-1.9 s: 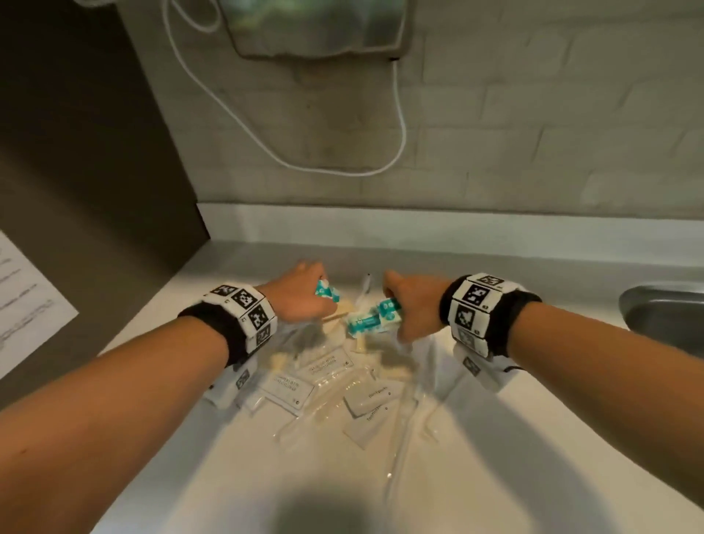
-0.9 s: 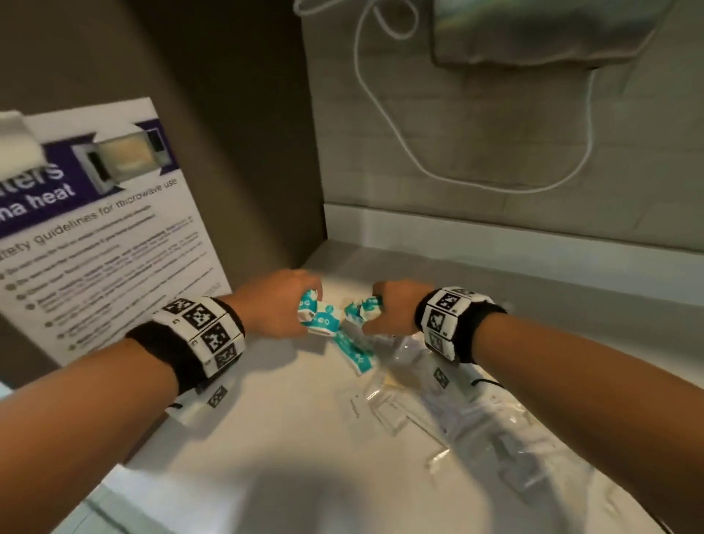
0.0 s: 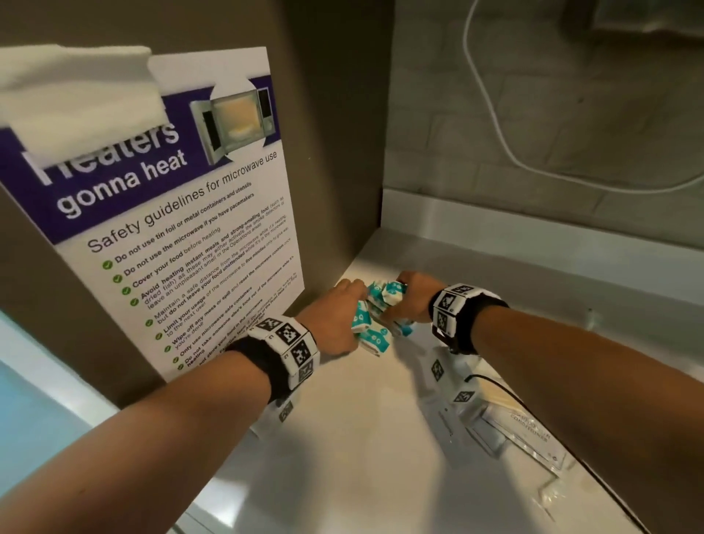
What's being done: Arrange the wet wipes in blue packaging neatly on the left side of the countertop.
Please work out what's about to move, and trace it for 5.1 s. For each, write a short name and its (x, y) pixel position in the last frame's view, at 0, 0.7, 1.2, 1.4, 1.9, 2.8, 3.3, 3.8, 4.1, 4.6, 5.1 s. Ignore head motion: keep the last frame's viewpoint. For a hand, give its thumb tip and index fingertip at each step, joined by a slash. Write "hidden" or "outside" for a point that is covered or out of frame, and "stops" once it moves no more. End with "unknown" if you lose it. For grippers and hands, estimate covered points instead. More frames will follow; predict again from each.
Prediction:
teal wet wipe packet: (362, 318) (350, 367) (351, 363) (351, 363) (351, 363) (351, 363) (351, 363) (351, 363) (351, 363) (368, 370) (342, 341)
teal wet wipe packet: (375, 338) (362, 338) (362, 338) (362, 338) (362, 338) (362, 338) (362, 338) (362, 338) (362, 338) (343, 331) (326, 325)
teal wet wipe packet: (403, 327) (403, 327) (393, 321) (392, 327) (382, 320) (372, 322) (370, 317) (364, 311) (364, 310) (328, 325) (336, 311)
teal wet wipe packet: hidden hidden hidden hidden (389, 276) (379, 304) (368, 301) (359, 298) (354, 296) (346, 293) (346, 293)
teal wet wipe packet: (377, 295) (403, 286) (415, 297) (415, 293) (409, 293) (386, 275) (354, 284) (354, 284) (363, 290) (356, 281) (356, 281)
teal wet wipe packet: (393, 292) (424, 281) (440, 288) (441, 286) (422, 272) (402, 262) (363, 281) (357, 272) (360, 274) (367, 271) (367, 271)
left hand: (356, 343)/(371, 300) (350, 349)/(356, 342) (378, 321)/(397, 297) (379, 314)/(389, 307) (388, 255)/(388, 252) (379, 331)/(381, 293) (369, 323)/(362, 294) (355, 312)/(352, 301) (365, 309)/(353, 281) (372, 381)/(371, 353) (335, 360)/(336, 335)
right hand: (379, 320)/(392, 293) (406, 310)/(421, 275) (424, 319)/(433, 286) (422, 316)/(431, 284) (394, 282)/(418, 264) (393, 264)/(411, 250) (370, 287)/(370, 276) (361, 280)/(361, 277) (368, 284)/(358, 263) (374, 331)/(342, 329) (355, 333)/(340, 314)

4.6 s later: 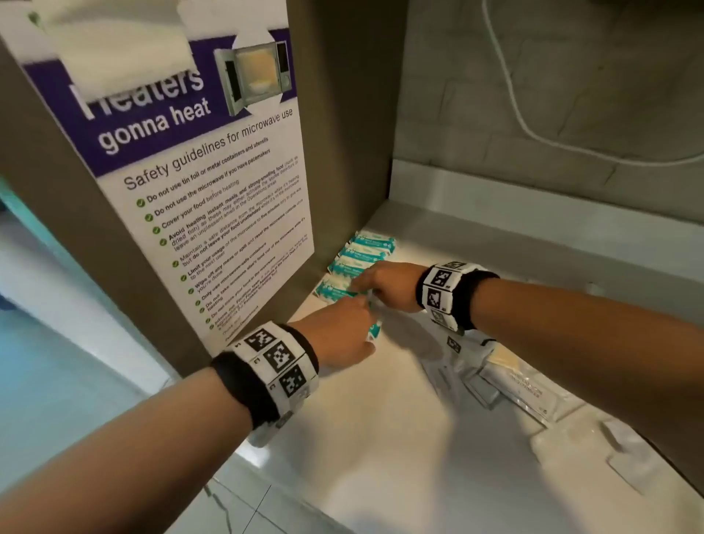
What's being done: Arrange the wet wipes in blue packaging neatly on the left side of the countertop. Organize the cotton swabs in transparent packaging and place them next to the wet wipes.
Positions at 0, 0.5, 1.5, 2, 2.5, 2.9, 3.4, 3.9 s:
teal wet wipe packet: (373, 329) (349, 304) hidden hidden (327, 299) stops
teal wet wipe packet: (351, 292) (334, 288) hidden hidden (338, 285) stops
teal wet wipe packet: (336, 288) (343, 276) hidden hidden (353, 272) stops
clear packets of cotton swabs: hidden hidden (446, 278) (447, 275) (578, 302) (575, 318) (643, 371) (695, 396)
clear packet of cotton swabs: hidden hidden hidden hidden (676, 410) (669, 407) (700, 413) outside
left hand: (377, 338)/(376, 314) (342, 320)/(344, 298) (432, 280)/(439, 268) (440, 288)/(442, 275) (584, 314)/(566, 295) (578, 332)/(553, 303) (648, 392)/(645, 372) (655, 400)/(666, 375)
right hand: (380, 294)/(349, 292) (361, 296)/(347, 280) (486, 347)/(476, 321) (525, 354)/(506, 326) (701, 362)/(671, 319) (691, 434)/(646, 380) outside/(676, 385) outside

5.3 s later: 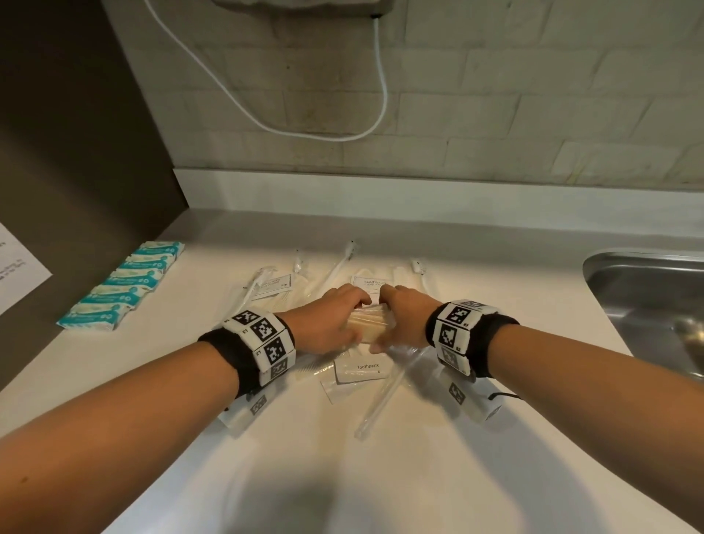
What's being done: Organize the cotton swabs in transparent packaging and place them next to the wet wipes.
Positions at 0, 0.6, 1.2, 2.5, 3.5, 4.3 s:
clear packets of cotton swabs: (370, 323) (372, 324) (367, 325) (357, 298) (354, 296) (313, 282)
left hand: (363, 334)/(369, 299) (358, 329)/(373, 308) (368, 344)/(367, 310) (349, 305)/(354, 284) (339, 297)/(353, 268) (300, 284)/(304, 262)
right hand: (369, 349)/(380, 305) (374, 336)/(382, 307) (365, 348)/(371, 310) (367, 313)/(364, 290) (365, 282)/(360, 281) (366, 306)/(368, 293)

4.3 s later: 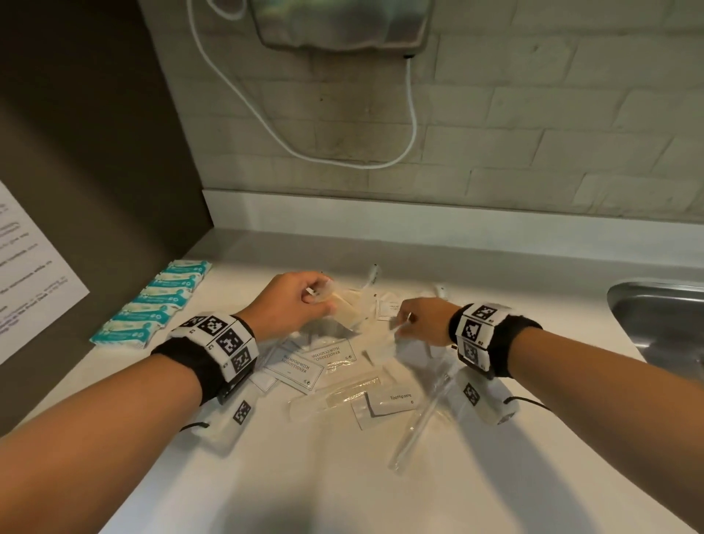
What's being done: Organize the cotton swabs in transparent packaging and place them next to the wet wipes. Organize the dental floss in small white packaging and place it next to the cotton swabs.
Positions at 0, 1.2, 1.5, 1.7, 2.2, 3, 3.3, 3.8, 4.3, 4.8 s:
clear packets of cotton swabs: (345, 307) (221, 308) (219, 303) (220, 304) (239, 272) (245, 277) stops
small white sachet: hidden hidden hidden hidden (265, 329) (265, 329) (265, 329) (265, 329) (265, 321) (252, 339)
small white sachet: hidden (237, 387) (237, 387) (237, 387) (237, 387) (237, 387) (237, 387) (237, 387) (235, 373) (267, 382)
left hand: (333, 309)/(336, 287) (207, 316)/(220, 297) (212, 315)/(222, 281) (210, 310)/(215, 284) (229, 273)/(223, 245) (234, 274)/(238, 254) (230, 289)/(250, 264) (221, 281)/(237, 257) (260, 326)/(258, 312) (251, 350)/(246, 321)
right hand: (395, 331)/(396, 318) (224, 321)/(232, 299) (227, 315)/(234, 294) (233, 310)/(235, 295) (240, 283)/(255, 270) (246, 292)/(259, 273) (255, 290)/(260, 275) (252, 289)/(257, 254) (223, 384)/(240, 363) (266, 395)/(277, 371)

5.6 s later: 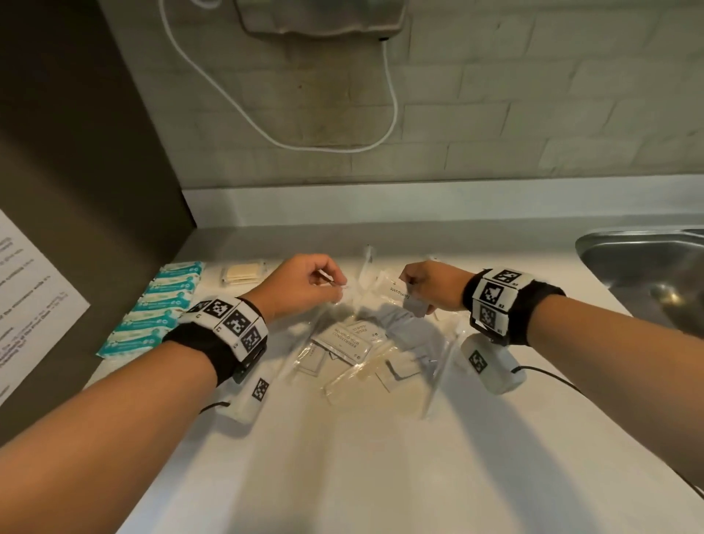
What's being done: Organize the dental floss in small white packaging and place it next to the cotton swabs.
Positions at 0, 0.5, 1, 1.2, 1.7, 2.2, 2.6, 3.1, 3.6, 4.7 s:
small white sachet: (333, 282) (365, 297) (370, 283) (374, 261) (383, 270) (347, 276) (344, 285) (345, 274) (345, 287) (225, 360)
small white sachet: (398, 292) (416, 309) (423, 312) (425, 301) (405, 255) hidden hidden hidden hidden hidden
pair of small white sachets: (403, 368) (403, 368) (403, 368) (403, 368) (403, 368) (401, 368) (403, 368) (393, 322) (383, 310) hidden
left hand: (340, 293)/(343, 286) (356, 307)/(357, 285) (367, 286)/(369, 269) (381, 258)/(390, 252) (378, 255)/(390, 243) (350, 269)/(353, 243) (347, 277)/(346, 256) (348, 269)/(344, 252) (348, 281)/(354, 268) (210, 369)/(220, 350)
right hand: (414, 287)/(409, 296) (433, 306)/(425, 308) (440, 314)/(434, 311) (440, 303)/(440, 300) (411, 271)/(408, 256) (414, 369)/(406, 348) (423, 367)/(424, 342) (420, 320)/(394, 303) (403, 313)/(399, 293) (247, 357)/(240, 342)

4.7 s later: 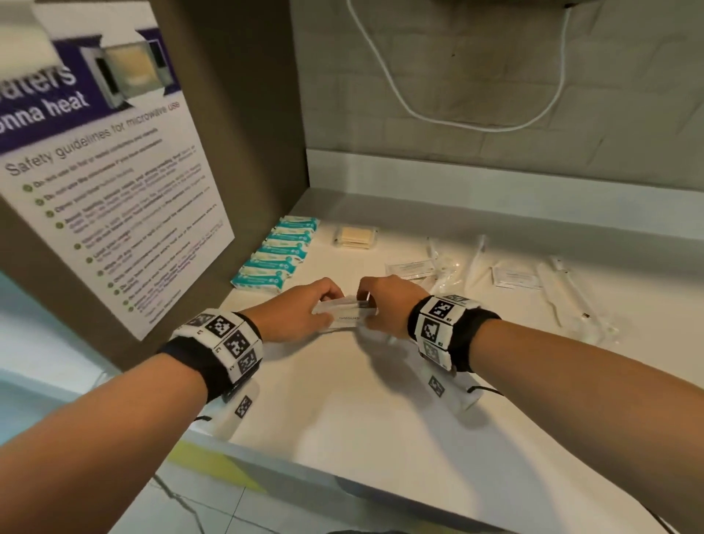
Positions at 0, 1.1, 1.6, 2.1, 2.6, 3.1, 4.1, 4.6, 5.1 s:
small white sachet: (342, 313) (340, 314) (338, 319) (342, 313) (344, 274) (347, 259) stops
left hand: (334, 317)/(344, 302) (326, 315)/(338, 306) (328, 320)/(334, 312) (331, 320)/(332, 312) (331, 274)/(328, 255) (337, 258)/(329, 241) (330, 273)/(339, 247) (329, 272)/(344, 261) (333, 264)/(343, 235)
right hand: (367, 314)/(360, 299) (345, 322)/(349, 303) (349, 320)/(350, 312) (354, 318)/(354, 307) (359, 282)/(362, 269) (361, 264)/(365, 256) (354, 275)/(361, 253) (356, 276)/(361, 265) (366, 269)/(369, 244)

